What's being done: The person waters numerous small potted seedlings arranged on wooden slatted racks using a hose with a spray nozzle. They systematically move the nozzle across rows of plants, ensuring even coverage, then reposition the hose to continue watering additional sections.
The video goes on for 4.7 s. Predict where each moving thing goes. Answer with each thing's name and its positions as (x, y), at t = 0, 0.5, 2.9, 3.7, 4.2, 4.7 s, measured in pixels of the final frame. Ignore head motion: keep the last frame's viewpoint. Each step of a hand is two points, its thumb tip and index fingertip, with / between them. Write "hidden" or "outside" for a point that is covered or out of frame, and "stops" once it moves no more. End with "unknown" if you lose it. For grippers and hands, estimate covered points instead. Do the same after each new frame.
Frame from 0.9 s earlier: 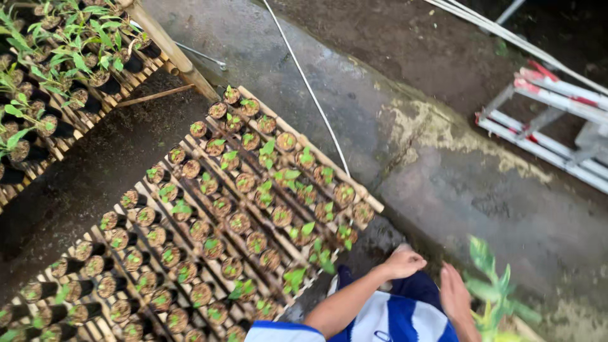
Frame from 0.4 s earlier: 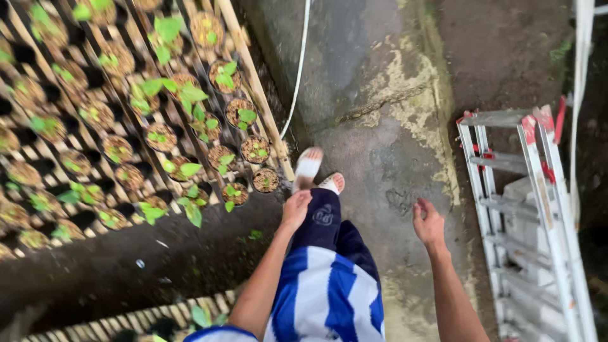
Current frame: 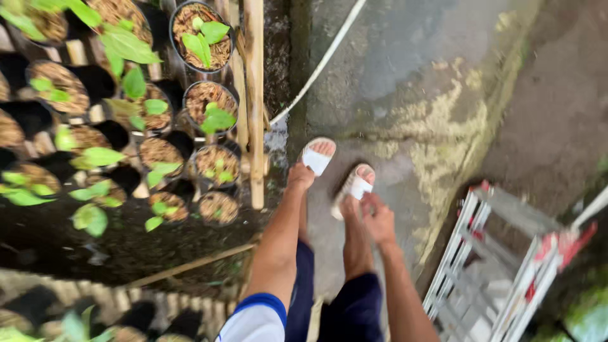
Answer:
long white garden hose: (321, 65) (321, 65) outside outside outside (54, 51)
left hand: (309, 165)/(304, 161) (290, 130)/(280, 110) outside outside outside outside
right hand: (365, 202)/(366, 194) (323, 126)/(315, 111) outside outside outside outside

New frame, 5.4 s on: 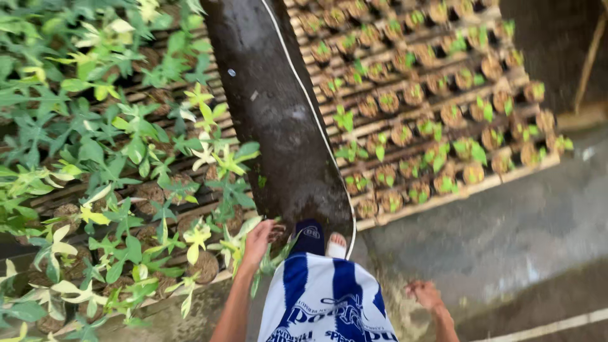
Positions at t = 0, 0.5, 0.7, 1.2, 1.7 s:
left hand: (270, 219)/(279, 218) (243, 79)/(251, 80) (231, 14)/(237, 18) outside outside
right hand: (411, 283)/(405, 274) (335, 88)/(336, 92) (321, 61)/(322, 67) outside outside

